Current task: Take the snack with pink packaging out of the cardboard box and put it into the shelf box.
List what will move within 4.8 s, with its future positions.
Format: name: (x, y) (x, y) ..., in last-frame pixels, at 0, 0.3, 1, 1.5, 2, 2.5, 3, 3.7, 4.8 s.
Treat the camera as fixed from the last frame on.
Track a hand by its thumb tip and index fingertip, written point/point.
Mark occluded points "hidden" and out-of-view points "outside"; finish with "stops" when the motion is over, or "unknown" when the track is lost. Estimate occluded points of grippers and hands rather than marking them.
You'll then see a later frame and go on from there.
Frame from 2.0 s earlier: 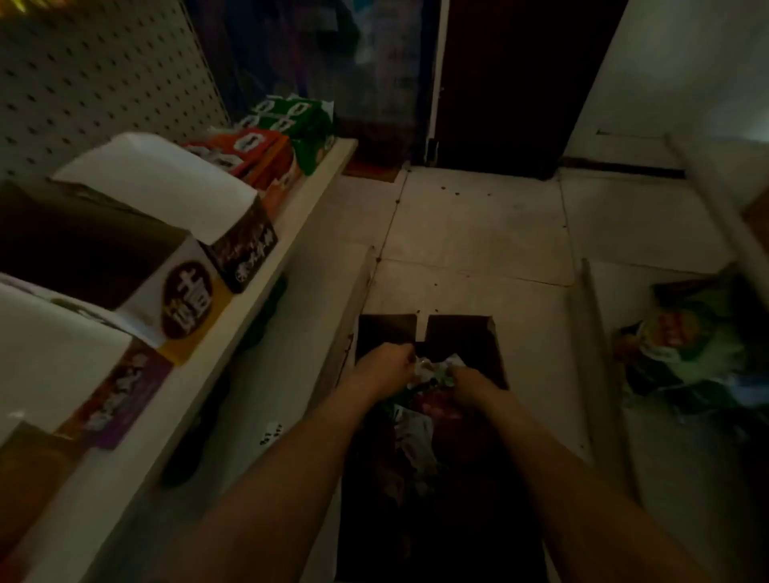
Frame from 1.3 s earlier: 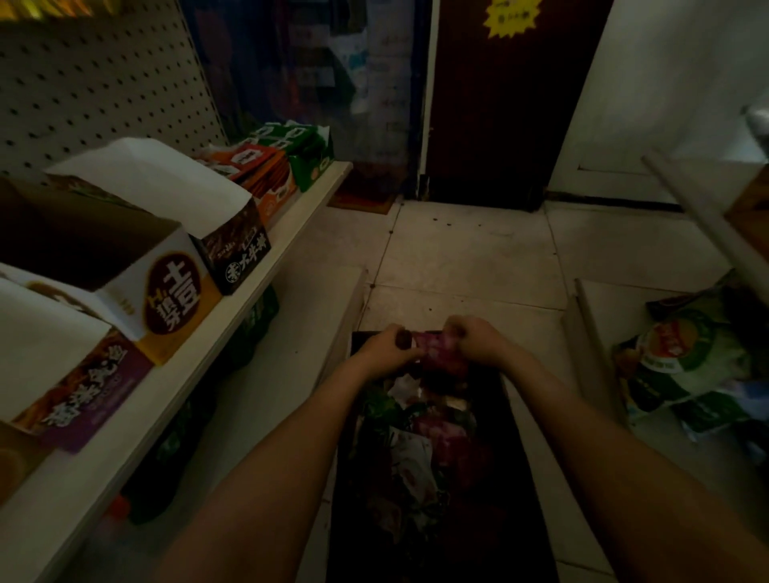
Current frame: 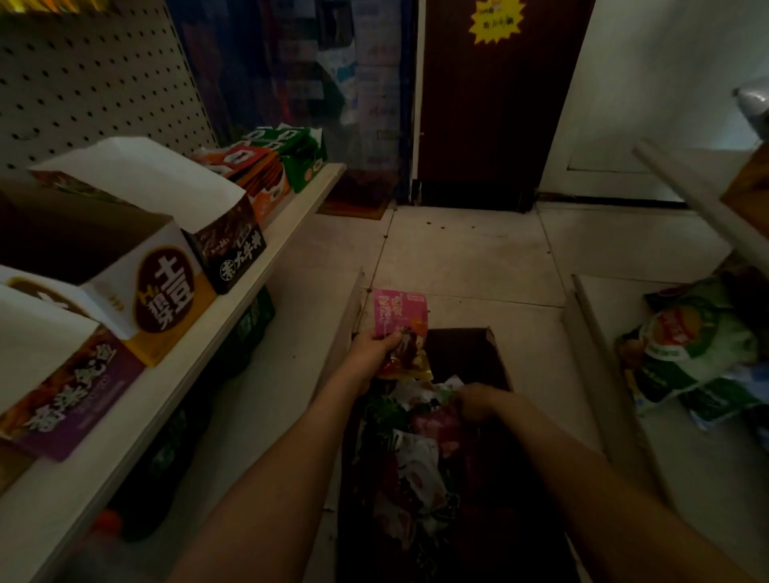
pink snack packet: (401, 334) (382, 312) (397, 157) hidden hidden hidden hidden hidden hidden
pink snack packet: (440, 423) (446, 342) (445, 168) hidden hidden hidden hidden hidden hidden
left hand: (399, 332)/(401, 331) (382, 311)/(388, 308) (451, 156)/(439, 165) unknown
right hand: (459, 406)/(453, 402) (462, 314)/(464, 320) (472, 152)/(455, 172) unknown

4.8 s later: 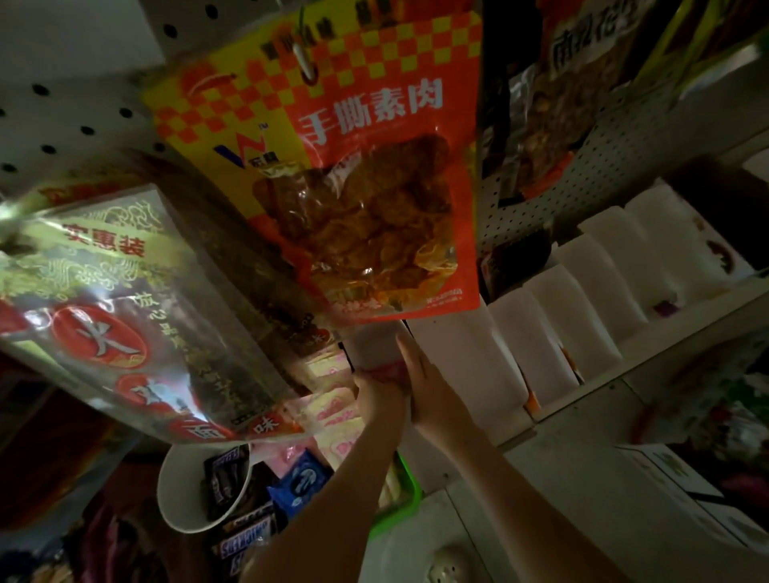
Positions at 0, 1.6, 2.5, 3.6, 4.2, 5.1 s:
cardboard box of snacks: (715, 451) (715, 451) (715, 451) (738, 479) (648, 534) (602, 540)
pink snack packet: (384, 375) (379, 332) (381, 342) stops
pink snack packet: (389, 375) (383, 332) (383, 346) stops
left hand: (381, 379)/(371, 371) (393, 372)/(391, 348) (696, 477)/(693, 465) (630, 502)/(653, 487) (560, 554)/(562, 541) (491, 499)/(489, 495)
right hand: (395, 387)/(402, 331) (398, 381)/(394, 365) (720, 522)/(723, 507) (666, 551)/(669, 531) (577, 576)/(575, 566) outside

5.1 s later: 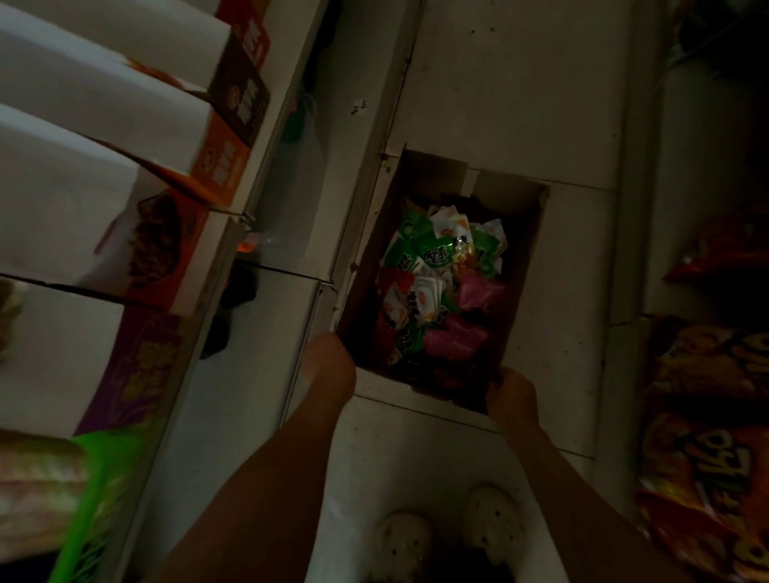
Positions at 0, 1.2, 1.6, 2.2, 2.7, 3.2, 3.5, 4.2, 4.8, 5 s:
cardboard box of snacks: (441, 282) (407, 343) (407, 343) (407, 343) (407, 343) (407, 343) (407, 343) (407, 343) (407, 343) (411, 325)

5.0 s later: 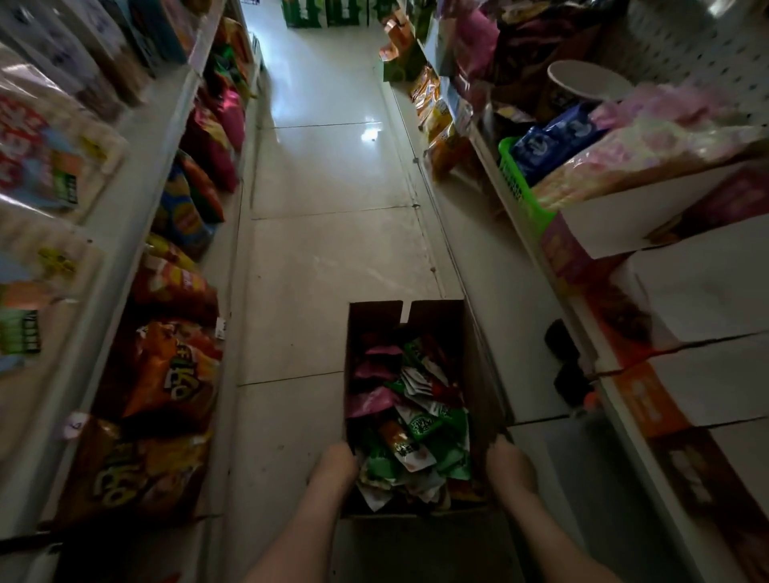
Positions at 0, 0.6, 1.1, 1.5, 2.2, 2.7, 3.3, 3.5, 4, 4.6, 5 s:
cardboard box of snacks: (417, 411) (399, 361) (398, 338) stops
pink snack packet: (373, 403) (373, 403) (350, 342) (344, 319) (379, 280) (418, 265) (590, 188) (712, 181) (720, 202) (714, 212) (715, 213)
left hand: (359, 451)/(356, 460) (333, 372)/(334, 370) (342, 335)/(334, 310) (341, 330)/(333, 305) (385, 265)/(389, 263) (427, 275)/(431, 267) (543, 202)/(544, 182) (580, 200)/(575, 182) (637, 213)/(658, 209) (646, 208)/(664, 195) (450, 207)/(464, 201)
right hand: (495, 445)/(496, 444) (467, 364)/(465, 362) (363, 350)/(349, 335) (366, 315)/(357, 307) (393, 277)/(393, 270) (423, 264)/(428, 250) (602, 158)/(615, 134) (723, 157)/(740, 153) outside/(766, 186) (752, 172)/(761, 158) (488, 166)/(498, 142)

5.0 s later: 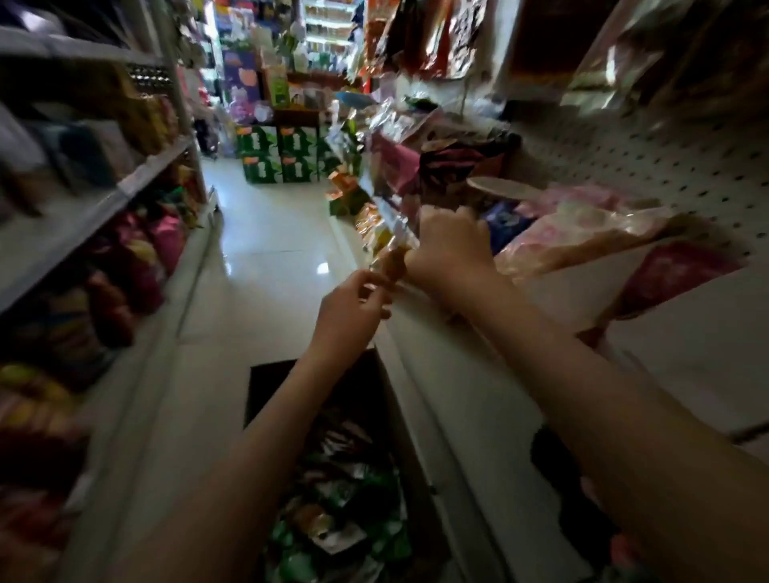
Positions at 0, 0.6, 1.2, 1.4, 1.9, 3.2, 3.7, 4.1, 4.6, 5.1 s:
pink snack packet: (275, 451) (275, 451) (275, 415) (290, 395) (326, 351) (602, 232) (670, 264) (672, 273) (674, 289) (674, 289)
left hand: (378, 293)/(392, 285) (244, 470)/(234, 438) (247, 438)/(240, 420) (258, 397)/(262, 401) (295, 355)/(323, 361) (497, 265)/(496, 256) (584, 287)/(572, 270) (573, 290)/(585, 274) (376, 309)/(378, 299) (282, 494)/(289, 468)
right hand: (413, 243)/(420, 221) (264, 497)/(265, 473) (289, 398)/(282, 406) (305, 359)/(290, 360) (372, 325)/(365, 307) (662, 193)/(639, 200) (694, 244)/(673, 245) (700, 261)/(688, 260) (394, 251)/(401, 233) (330, 505)/(336, 480)

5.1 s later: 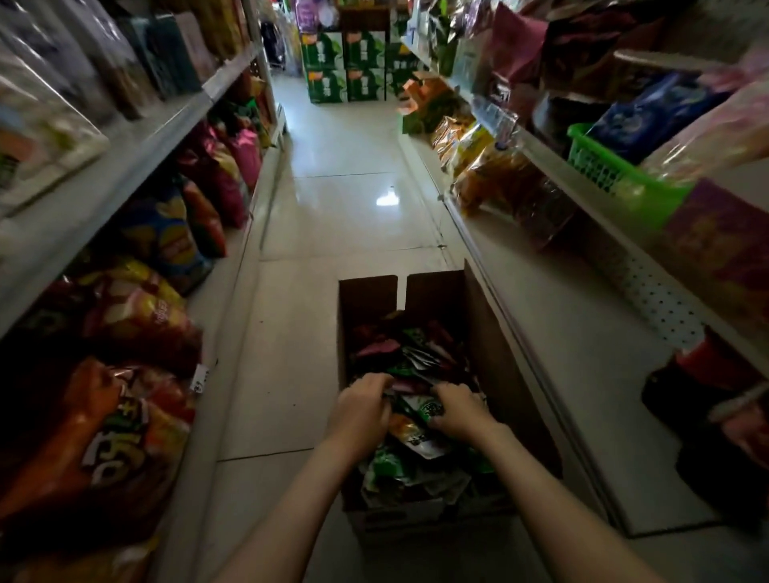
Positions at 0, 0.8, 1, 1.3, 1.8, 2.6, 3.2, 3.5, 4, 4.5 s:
pink snack packet: (377, 350) (377, 350) (402, 350) (436, 329) (545, 301) (524, 289) outside outside outside outside
left hand: (387, 395)/(391, 374) (367, 377)/(371, 352) (388, 363)/(372, 332) (408, 329)/(416, 343) (484, 294)/(503, 333) (512, 233)/(500, 250) (745, 40)/(718, 54) outside outside outside
right hand: (428, 412)/(431, 391) (408, 356)/(408, 355) (425, 330)/(420, 335) (463, 291)/(457, 299) (534, 221)/(537, 227) (541, 231)/(531, 232) outside outside outside outside

